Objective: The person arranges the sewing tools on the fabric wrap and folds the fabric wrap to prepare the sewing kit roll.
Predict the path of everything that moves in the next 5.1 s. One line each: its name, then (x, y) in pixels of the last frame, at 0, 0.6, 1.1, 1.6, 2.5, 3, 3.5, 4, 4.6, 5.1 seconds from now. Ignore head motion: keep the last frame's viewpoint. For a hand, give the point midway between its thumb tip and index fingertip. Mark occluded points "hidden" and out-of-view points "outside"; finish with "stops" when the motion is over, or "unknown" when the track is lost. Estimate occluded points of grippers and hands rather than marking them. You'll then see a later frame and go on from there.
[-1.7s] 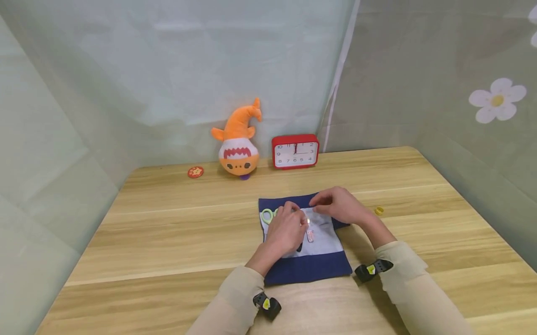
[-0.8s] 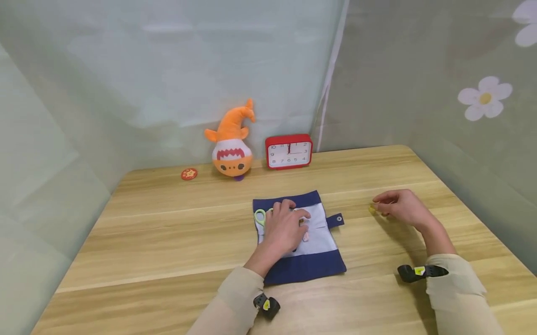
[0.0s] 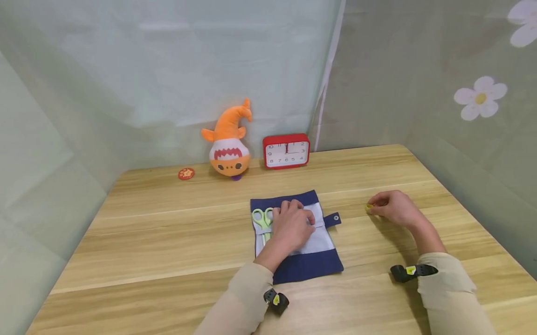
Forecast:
gold thimble ring: (369, 207) (321, 201) (318, 214) (317, 217) (317, 219) (318, 222) stops
right hand: (360, 208) (314, 204) (308, 217) (307, 218) (307, 218) (308, 227) stops

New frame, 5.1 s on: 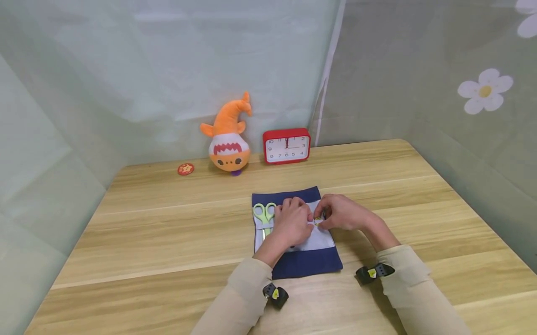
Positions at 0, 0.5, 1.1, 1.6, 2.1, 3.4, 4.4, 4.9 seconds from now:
navy fabric wrap: (295, 233) (295, 233) (295, 233) (294, 231) (294, 232) (287, 226) (295, 221) (297, 222)
gold thimble ring: (319, 221) (319, 220) (318, 221) (318, 221) (318, 221) (295, 200) (287, 195) (287, 195)
left hand: (303, 226) (304, 226) (267, 199) (253, 199) (247, 202) (229, 237) (249, 241) (251, 244)
right hand: (309, 224) (309, 224) (319, 235) (321, 265) (322, 265) (327, 215) (317, 201) (317, 200)

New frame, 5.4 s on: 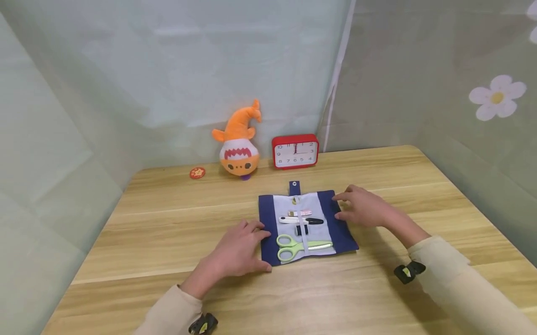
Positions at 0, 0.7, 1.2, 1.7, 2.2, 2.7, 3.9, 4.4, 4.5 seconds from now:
navy fabric wrap: (305, 226) (304, 224) (302, 217) (301, 213) (301, 213) stops
left hand: (261, 252) (259, 252) (254, 246) (250, 221) (251, 220) (251, 221) (262, 228) (258, 222) (258, 222)
right hand: (325, 210) (336, 242) (337, 231) (331, 213) (327, 211) (327, 208) (329, 219) (330, 215) (329, 214)

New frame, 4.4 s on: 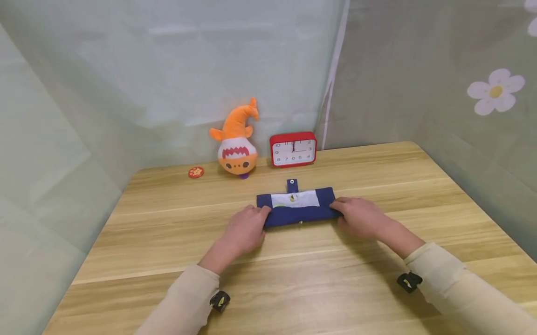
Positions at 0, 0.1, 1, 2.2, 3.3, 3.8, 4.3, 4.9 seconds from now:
left hand: (257, 221) (256, 221) (260, 214) (256, 209) (252, 211) (286, 207) stops
right hand: (328, 213) (327, 212) (325, 202) (326, 201) (317, 201) (320, 206) (321, 206) (288, 195)

